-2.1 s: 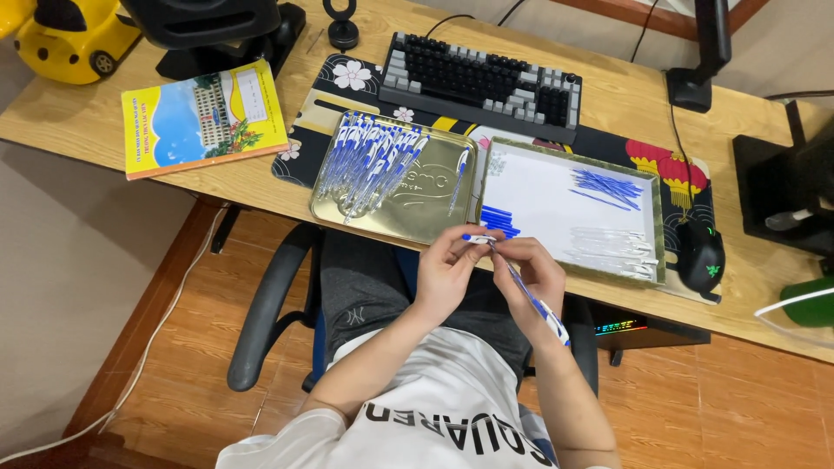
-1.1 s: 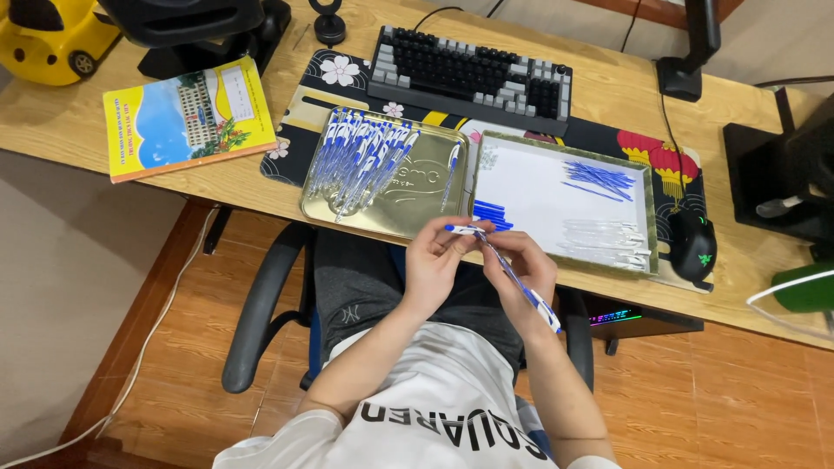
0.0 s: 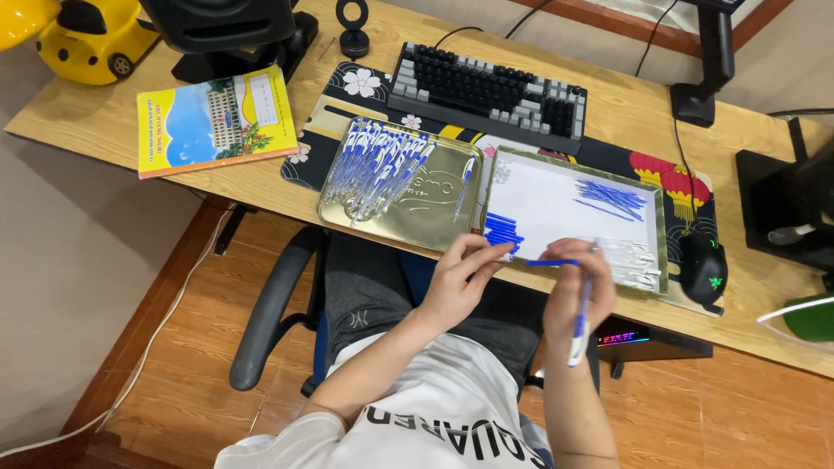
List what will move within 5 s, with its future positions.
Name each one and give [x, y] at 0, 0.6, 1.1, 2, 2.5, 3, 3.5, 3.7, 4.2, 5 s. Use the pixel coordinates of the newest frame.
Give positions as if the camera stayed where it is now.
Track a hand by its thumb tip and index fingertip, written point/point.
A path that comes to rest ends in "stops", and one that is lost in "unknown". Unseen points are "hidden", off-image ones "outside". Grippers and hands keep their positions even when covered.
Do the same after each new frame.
blue and white ballpoint pen: [582, 310] [519, 260] [525, 300] [622, 262] [611, 257] [544, 174] [542, 177] [545, 188] [595, 224] [654, 271]
clear ballpoint pen with white clip: [495, 258] [437, 219] [496, 210] [619, 194] [593, 213] [524, 156] [524, 162] [537, 156] [617, 186] [618, 250]
blue plastic pen insert: [550, 263] [495, 239] [504, 241] hidden hidden hidden hidden hidden hidden hidden
blue ink refill: hidden hidden hidden [533, 245] [525, 232] [473, 198] [474, 201] [469, 198] [595, 197] [607, 208]
left hand: [501, 258]/[510, 243] [438, 220]/[444, 205] [449, 219]/[450, 203] [508, 268]/[510, 269] [502, 261]/[506, 263] [459, 235]/[462, 237] [460, 233]/[464, 236] [462, 232]/[468, 236] [488, 226]/[493, 211] [411, 184]/[398, 171]
right hand: [565, 257]/[559, 253] [494, 238]/[492, 232] [494, 256]/[490, 242] [592, 205]/[590, 200] [570, 213]/[559, 210] [516, 177]/[520, 179] [523, 180]/[516, 176] [530, 174]/[522, 172] [593, 194]/[589, 183] [631, 262]/[625, 260]

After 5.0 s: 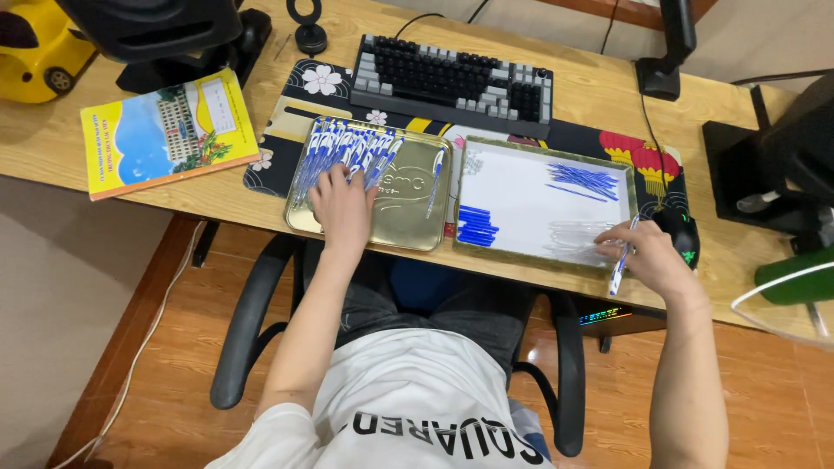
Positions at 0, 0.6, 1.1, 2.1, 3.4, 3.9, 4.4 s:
blue and white ballpoint pen: [623, 255] [624, 252] [608, 251] [528, 288] [485, 293] [492, 284] [521, 273]
clear ballpoint pen with white clip: [379, 167] [390, 176] [387, 172] [484, 246] [438, 237] [456, 244] [464, 246]
left hand: [375, 187]/[360, 175] [369, 191]/[366, 185] [389, 196]/[386, 173] [476, 252]/[484, 239] [436, 231]/[441, 219] [469, 251]/[463, 238] [476, 249]/[484, 230]
right hand: [600, 249]/[594, 246] [605, 242]/[600, 235] [586, 232]/[580, 226] [503, 251]/[491, 233] [455, 254]/[453, 250] [477, 249]/[475, 237] [498, 237]/[495, 235]

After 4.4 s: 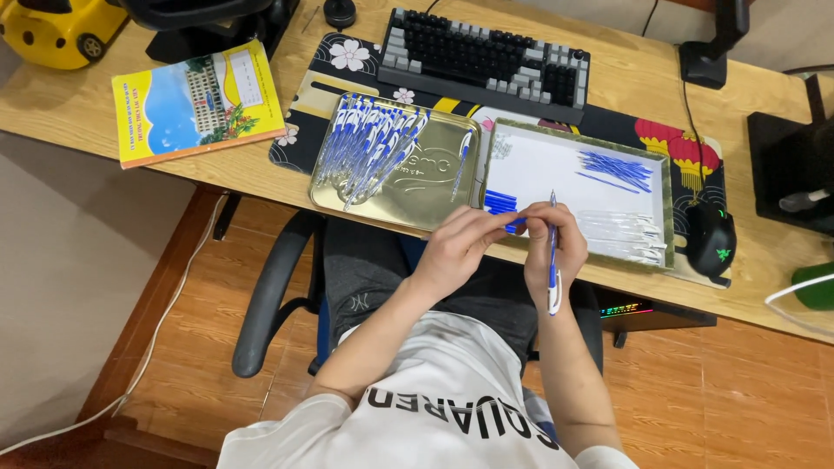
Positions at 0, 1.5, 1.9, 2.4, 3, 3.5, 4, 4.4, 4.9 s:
blue and white ballpoint pen: [554, 255] [585, 225] [610, 205] [542, 142] [549, 167] [628, 185] [660, 234] [658, 237] [666, 233]
clear ballpoint pen with white clip: [495, 225] [571, 164] [589, 144] [523, 125] [517, 128] [630, 172] [629, 219] hidden hidden
clear ballpoint pen with white clip: hidden hidden hidden hidden hidden hidden hidden [419, 143] [451, 168]
blue ink refill: hidden [515, 217] [511, 198] [473, 175] [460, 169] [608, 169] [619, 176] hidden hidden
left hand: [508, 228]/[519, 208] [503, 231]/[506, 220] [491, 224]/[494, 215] [456, 207]/[459, 199] [460, 203]/[463, 197] [431, 181]/[434, 165] [404, 170]/[398, 154] [406, 168]/[401, 150] [451, 186]/[447, 174]
right hand: [532, 217]/[528, 215] [551, 174]/[544, 178] [569, 163]/[562, 158] [522, 142]/[526, 146] [513, 142]/[504, 141] [619, 167]/[611, 163] [641, 216]/[638, 208] [639, 222]/[633, 216] [631, 200]/[621, 196]

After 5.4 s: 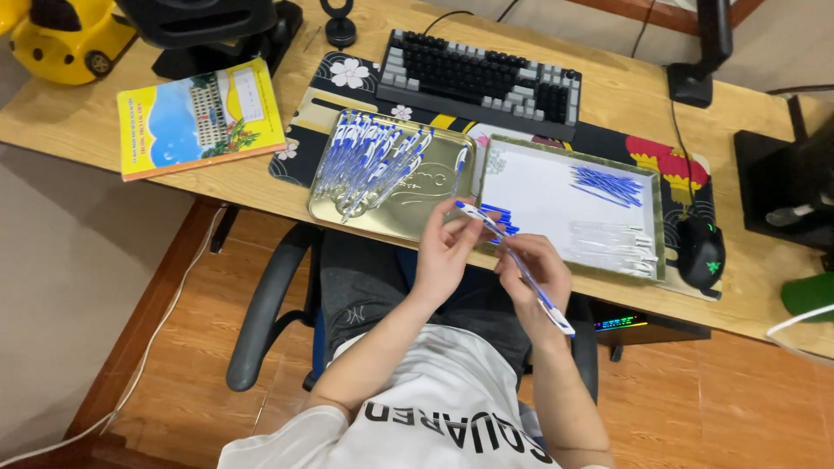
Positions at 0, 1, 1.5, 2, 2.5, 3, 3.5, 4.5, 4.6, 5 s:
blue and white ballpoint pen: [537, 289] [535, 282] [629, 295] [511, 220] [512, 247] [590, 220] [562, 226] [512, 246] [526, 231] [611, 201]
clear ballpoint pen with white clip: [483, 220] [494, 243] [466, 225] [422, 220] [503, 219] [571, 159] [555, 185] hidden hidden hidden
blue plastic pen insert: hidden [510, 249] [603, 258] [492, 209] hidden hidden hidden hidden hidden hidden
blue ink refill: hidden hidden hidden hidden hidden [511, 226] [506, 215] [458, 210] [489, 207] [603, 178]
left hand: [479, 222]/[471, 199] [500, 247]/[509, 237] [462, 226]/[476, 214] [418, 203]/[416, 182] [457, 215]/[450, 213] [499, 246]/[503, 238] [490, 240]/[493, 232] [472, 241]/[474, 234] [474, 239]/[475, 227] [441, 222]/[445, 209]
right hand: [505, 254]/[508, 241] [509, 249]/[511, 238] [606, 255]/[605, 249] [496, 210]/[494, 208] [481, 224]/[481, 208] [542, 168]/[543, 174] [528, 184]/[522, 186] [473, 224]/[467, 212] [494, 211]/[490, 196] [625, 183]/[621, 182]

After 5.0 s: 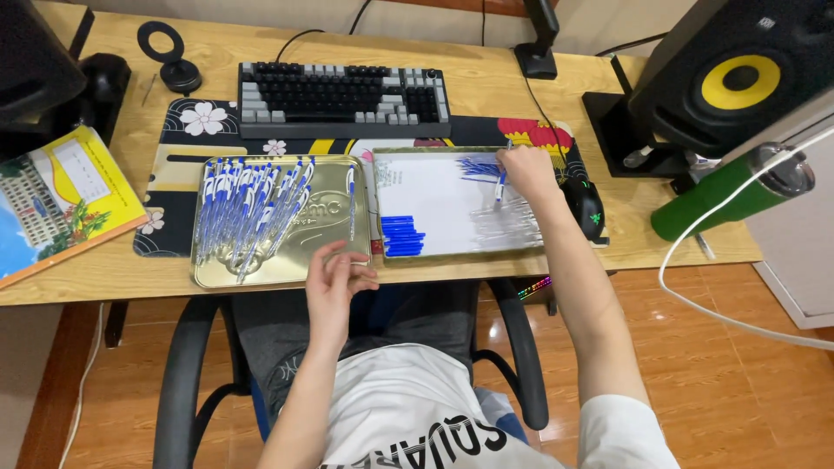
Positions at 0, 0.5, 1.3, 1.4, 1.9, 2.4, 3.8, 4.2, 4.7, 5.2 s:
blue and white ballpoint pen: [500, 185] [508, 189] [534, 238] [531, 239] [535, 238] [519, 238] [468, 315] [434, 261] [419, 251] [434, 256]
clear ballpoint pen with white clip: hidden hidden hidden hidden hidden [286, 202] [394, 289] [365, 217] [359, 209] [382, 237]
left hand: [342, 258]/[343, 243] [344, 264]/[345, 248] [279, 218]/[266, 211] [281, 219]/[268, 213] [286, 221]/[279, 211] [279, 225]/[278, 207] [394, 281]/[383, 269] [362, 214]/[359, 207] [364, 207]/[365, 194] [396, 248]/[391, 229]
right hand: [506, 167]/[503, 166] [499, 180]/[506, 172] [520, 234]/[513, 228] [517, 234]/[509, 230] [519, 232]/[514, 225] [502, 227]/[496, 220] [437, 285]/[408, 279] [398, 233]/[394, 228] [386, 217]/[377, 217] [395, 237]/[391, 230]

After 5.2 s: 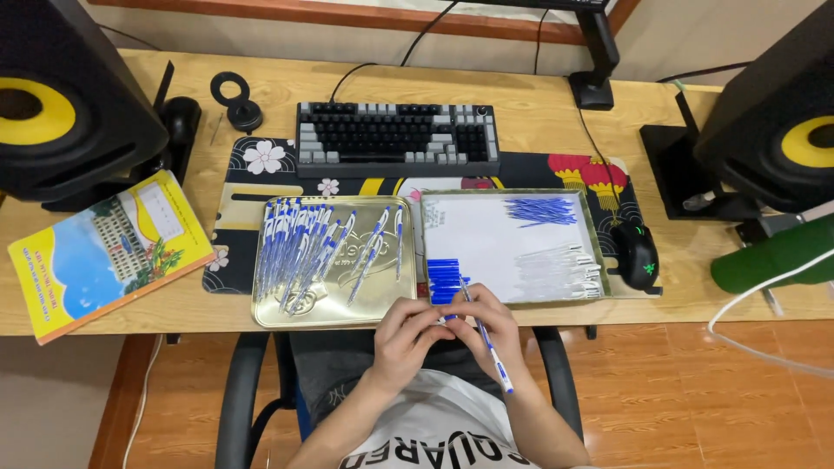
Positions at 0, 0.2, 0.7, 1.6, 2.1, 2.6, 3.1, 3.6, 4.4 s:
blue and white ballpoint pen: [487, 340] [543, 335] [464, 316] [495, 318] [582, 256] [511, 273] [460, 221] [533, 297] [570, 259]
clear ballpoint pen with white clip: [437, 314] [431, 322] [388, 317] [469, 271] [583, 211] [490, 250] [441, 207] [513, 254] hidden
blue plastic pen insert: [450, 317] [499, 308] [441, 291] hidden hidden hidden hidden hidden hidden
blue ink refill: hidden hidden hidden hidden [459, 271] [447, 274] [420, 259] [484, 259] [541, 227]
left hand: [449, 323]/[446, 307] [442, 319]/[450, 311] [382, 293]/[390, 290] [446, 299]/[448, 289] [440, 298]/[443, 290] [432, 299]/[433, 290] [416, 292]/[419, 287] [474, 295]/[477, 283] [466, 332]/[475, 329]
right hand: [450, 317]/[445, 309] [516, 303]/[507, 300] [439, 292]/[439, 287] [457, 284]/[457, 280] [541, 222]/[535, 220] [461, 242]/[458, 245] [444, 217]/[447, 216] [492, 265]/[480, 262] [584, 238]/[565, 235]

